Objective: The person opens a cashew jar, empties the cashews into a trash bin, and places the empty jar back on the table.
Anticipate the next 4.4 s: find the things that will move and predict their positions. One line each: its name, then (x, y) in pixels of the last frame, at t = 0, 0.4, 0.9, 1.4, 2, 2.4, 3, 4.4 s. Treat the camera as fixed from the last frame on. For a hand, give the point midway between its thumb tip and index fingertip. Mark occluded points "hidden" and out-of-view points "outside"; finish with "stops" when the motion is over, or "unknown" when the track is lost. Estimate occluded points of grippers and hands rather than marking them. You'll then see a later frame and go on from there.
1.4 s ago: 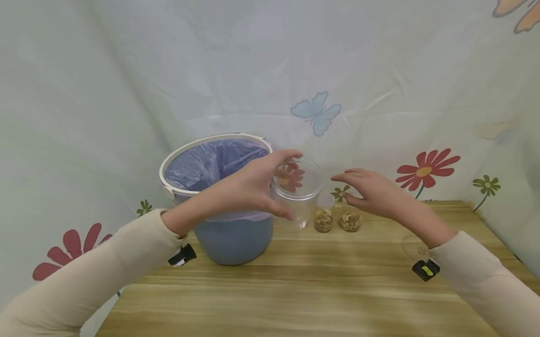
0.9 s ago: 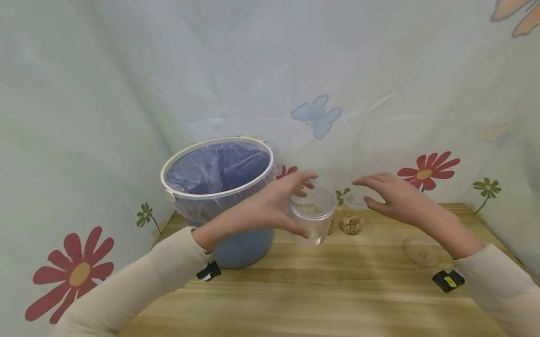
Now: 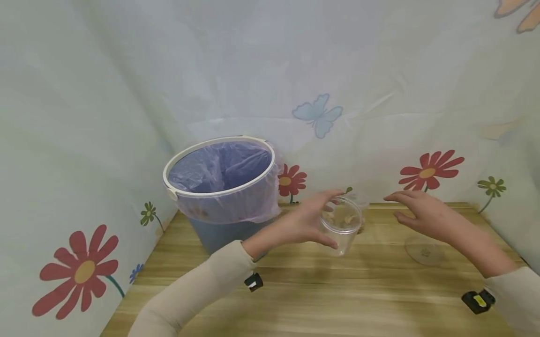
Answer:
large empty clear plastic jar: (340, 226) (352, 233) (373, 239) (386, 237) (393, 227) (397, 221) stops
large clear round lid: (425, 251) (425, 251) (425, 251) (422, 249) (419, 239) (421, 234) (421, 232) hidden
left hand: (334, 217) (346, 225) (368, 232) (378, 228) (387, 221) (391, 214) (387, 216) (313, 205)
right hand: (380, 207) (389, 217) (398, 233) (412, 245) (408, 237) (411, 231) (412, 229) (351, 201)

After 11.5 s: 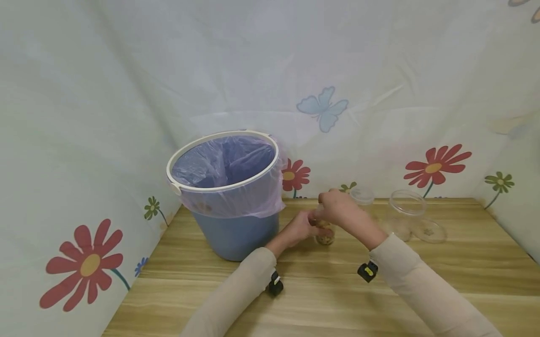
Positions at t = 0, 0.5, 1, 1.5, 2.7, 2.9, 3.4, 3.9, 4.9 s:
small translucent round lid: (321, 211) (323, 210) (324, 210) (325, 210) (335, 199) (339, 200) (351, 202) (370, 214) (387, 251)
right hand: (310, 209) (312, 212) (312, 218) (317, 217) (325, 206) (327, 207) (337, 209) (354, 223) (374, 252)

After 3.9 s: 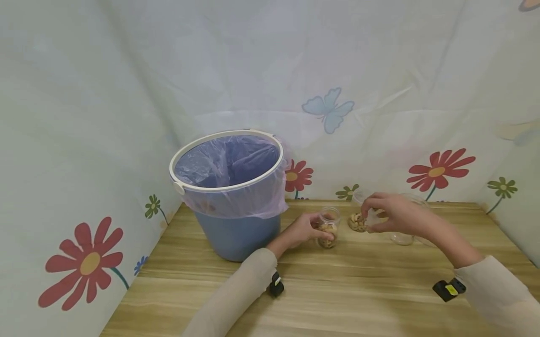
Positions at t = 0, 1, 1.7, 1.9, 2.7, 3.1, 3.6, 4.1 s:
small translucent round lid: (375, 217) (392, 254) (410, 260) (417, 263) (439, 260) (442, 259) (446, 261) (451, 262)
right hand: (358, 225) (376, 254) (395, 263) (403, 265) (424, 261) (426, 259) (402, 247) (372, 226)

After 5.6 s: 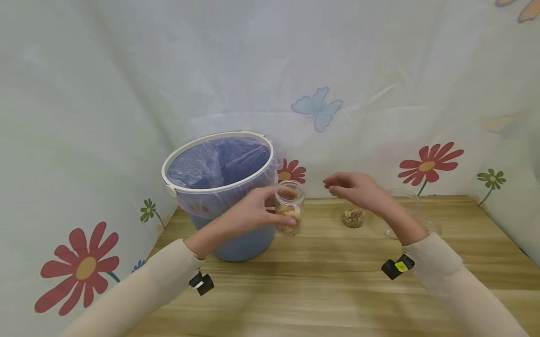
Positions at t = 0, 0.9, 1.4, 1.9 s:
small narrow clear cashew jar: (289, 208) (239, 170) (229, 155) (220, 140)
left hand: (293, 208) (241, 172) (233, 154) (227, 139)
right hand: (320, 186) (284, 172) (270, 161) (265, 157)

